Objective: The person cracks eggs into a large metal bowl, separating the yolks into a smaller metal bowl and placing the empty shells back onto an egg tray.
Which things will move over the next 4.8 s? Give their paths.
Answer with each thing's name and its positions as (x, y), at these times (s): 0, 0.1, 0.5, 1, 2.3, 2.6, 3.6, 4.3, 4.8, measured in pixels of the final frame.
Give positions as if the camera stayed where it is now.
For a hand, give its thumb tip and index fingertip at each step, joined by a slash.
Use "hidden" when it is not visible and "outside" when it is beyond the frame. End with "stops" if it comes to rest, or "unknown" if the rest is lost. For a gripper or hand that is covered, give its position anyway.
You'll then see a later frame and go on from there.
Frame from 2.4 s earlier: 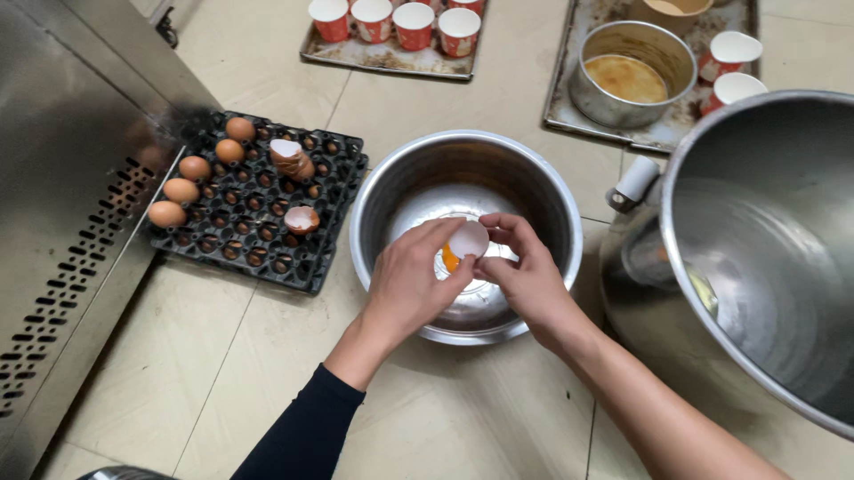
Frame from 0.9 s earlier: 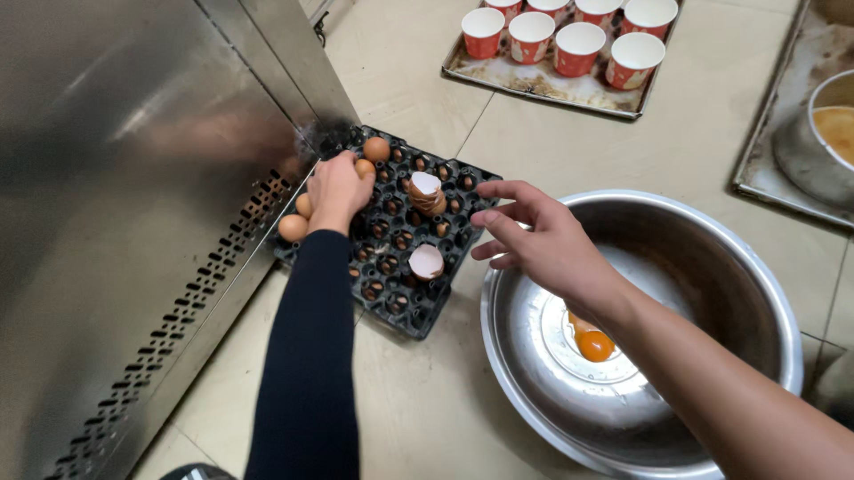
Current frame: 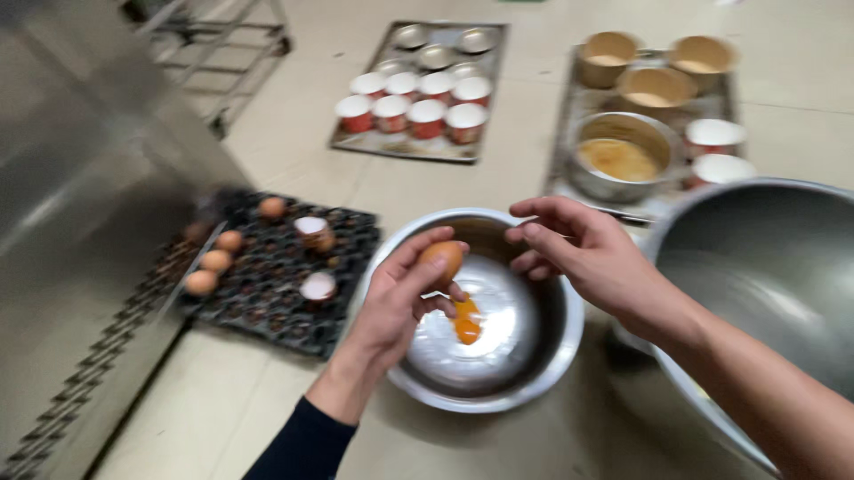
brown egg: (442, 260) (515, 291) (820, 455) outside outside outside outside outside outside
left hand: (440, 263)/(445, 233) (505, 287)/(515, 248) (739, 434)/(736, 373) outside/(853, 456) outside outside/(850, 454) outside/(847, 341) (827, 398)/(809, 350) (835, 397)/(813, 348)
right hand: (530, 228)/(515, 215) (613, 261)/(589, 241) (767, 418)/(727, 391) (781, 462)/(735, 430) outside/(738, 449) outside/(731, 441) outside/(853, 347) (817, 398)/(807, 361) (825, 392)/(823, 358)

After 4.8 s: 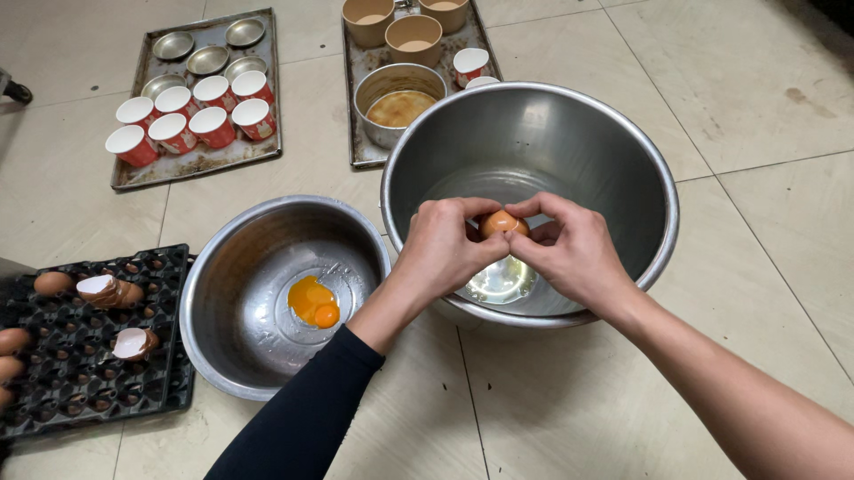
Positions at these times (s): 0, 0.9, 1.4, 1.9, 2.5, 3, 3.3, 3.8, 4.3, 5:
brown egg: (503, 227) (498, 225) (495, 226) (497, 225) (498, 224) (502, 226) (502, 222) (502, 221) (503, 212) (486, 191)
left hand: (509, 237)/(499, 206) (508, 232)/(495, 208) (503, 228)/(497, 206) (506, 229)/(499, 207) (504, 226)/(499, 207) (508, 235)/(499, 212) (506, 230)/(499, 204) (505, 225)/(497, 203) (480, 200)/(487, 195) (465, 184)/(480, 173)
right hand: (511, 236)/(511, 213) (507, 234)/(505, 211) (504, 234)/(504, 213) (507, 232)/(504, 216) (505, 232)/(503, 214) (502, 237)/(508, 223) (511, 227)/(512, 213) (516, 222)/(516, 211) (536, 204)/(526, 191) (551, 207)/(543, 179)

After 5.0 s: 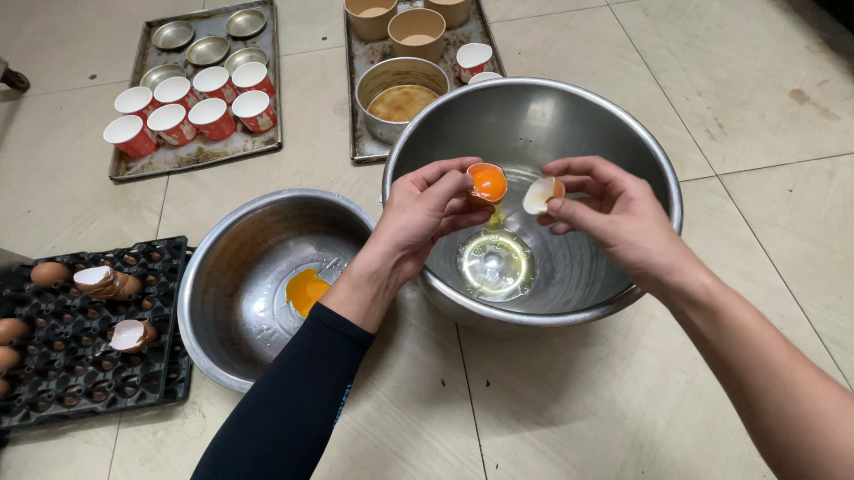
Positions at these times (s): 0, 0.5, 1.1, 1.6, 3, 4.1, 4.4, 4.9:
brown egg: (487, 184) (508, 190) (524, 191) (523, 188) (512, 204) (511, 200) (483, 195) (470, 187)
left hand: (466, 176)/(481, 166) (497, 181)/(500, 157) (473, 176)/(478, 121) (492, 208)/(503, 162) (505, 220)/(526, 171) (507, 220)/(513, 172) (492, 212)/(495, 162) (478, 204)/(479, 156)
right hand: (552, 200)/(545, 172) (525, 211)/(527, 180) (535, 199)/(535, 170) (545, 193)/(539, 163) (522, 212)/(517, 181) (527, 204)/(517, 174) (541, 194)/(539, 158) (527, 243)/(495, 194)

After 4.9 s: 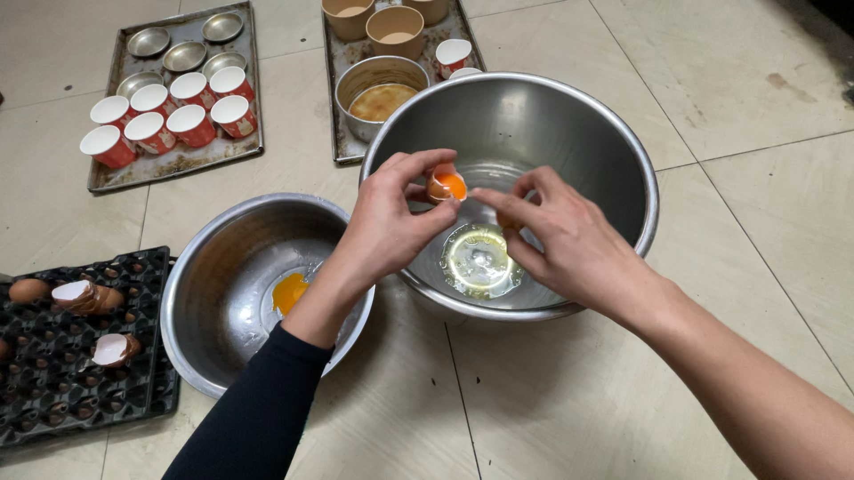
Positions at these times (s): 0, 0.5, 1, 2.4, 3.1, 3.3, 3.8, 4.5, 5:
brown egg: (447, 187) (446, 192) (451, 184) (254, 262) (239, 253) (217, 261) (98, 309) (107, 342) (107, 342)
brown egg: (28, 291) (28, 291) (28, 291) (28, 291) (28, 291) (28, 291) (28, 291) (19, 248) (95, 210)
left hand: (455, 204)/(454, 155) (454, 208)/(452, 161) (460, 201)/(451, 154) (267, 274)/(252, 238) (190, 263)/(173, 226) (174, 273)/(160, 240) (76, 308)/(50, 292) (27, 249)/outside (95, 213)/(78, 195)
right hand: (506, 241)/(472, 193) (506, 244)/(478, 198) (484, 242)/(470, 187) (372, 177)/(348, 151) (254, 264)/(244, 242) (211, 261)/(198, 244) (115, 268)/(118, 259) (58, 240)/(65, 237) (168, 180)/(169, 177)

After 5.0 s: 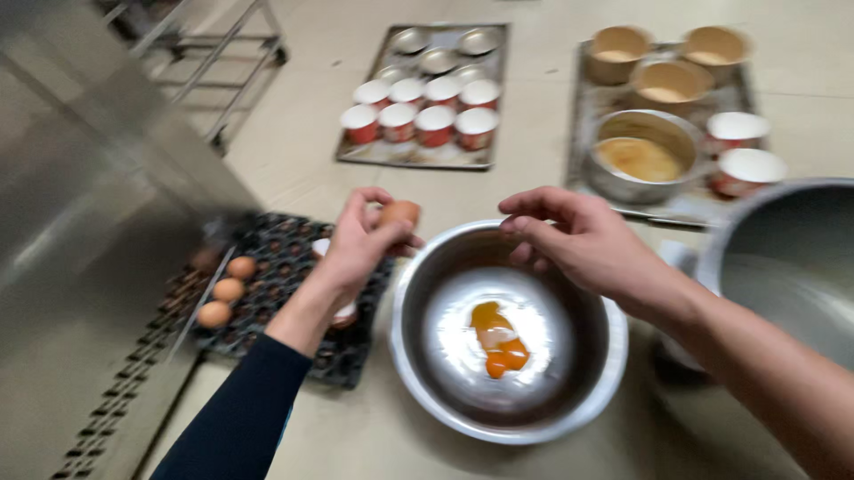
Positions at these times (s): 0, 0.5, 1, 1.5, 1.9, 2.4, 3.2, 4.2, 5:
brown egg: (398, 216) (788, 429) (836, 451) (837, 454) (844, 457) outside outside outside outside
left hand: (406, 222)/(391, 199) outside outside outside outside outside outside outside outside
right hand: (516, 223)/(500, 214) outside/(805, 385) outside/(795, 474) outside/(788, 469) outside/(793, 475) outside/(788, 473) outside outside outside

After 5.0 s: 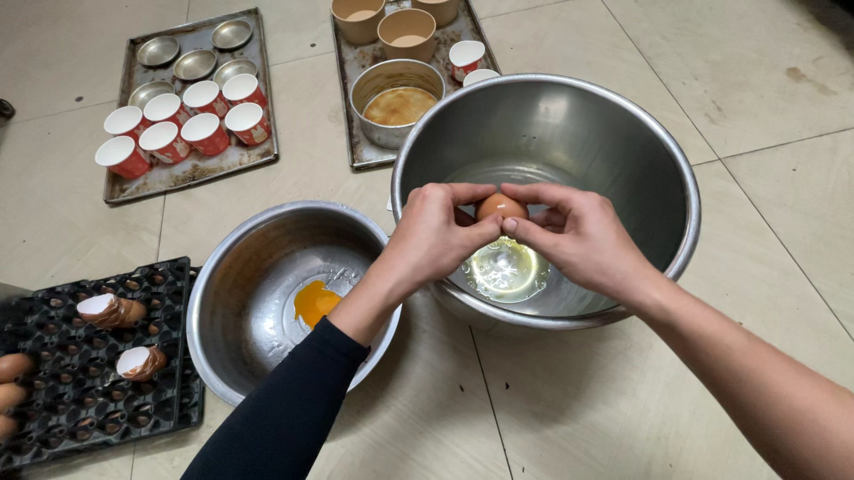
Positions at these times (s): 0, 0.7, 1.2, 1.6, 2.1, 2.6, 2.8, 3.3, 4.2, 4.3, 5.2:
brown egg: (500, 212) (501, 210) (485, 189) (495, 193) (509, 195) (509, 191) (506, 192) (480, 194) (506, 196) (505, 196) (459, 191)
left hand: (502, 224)/(493, 191) (502, 220)/(489, 190) (468, 179)/(480, 173) (472, 183)/(478, 169) (478, 189)/(475, 135) (486, 220)/(496, 164) (493, 220)/(502, 167) (478, 215)/(485, 162) (485, 226)/(496, 170) (488, 225)/(500, 170) (460, 209)/(461, 160)
right hand: (508, 225)/(503, 189) (508, 220)/(507, 190) (542, 200)/(538, 165) (514, 222)/(517, 186) (517, 219)/(525, 182) (522, 209)/(528, 167) (517, 212)/(518, 166) (527, 215)/(522, 174) (520, 211)/(517, 170) (519, 211)/(516, 167) (528, 223)/(524, 180)

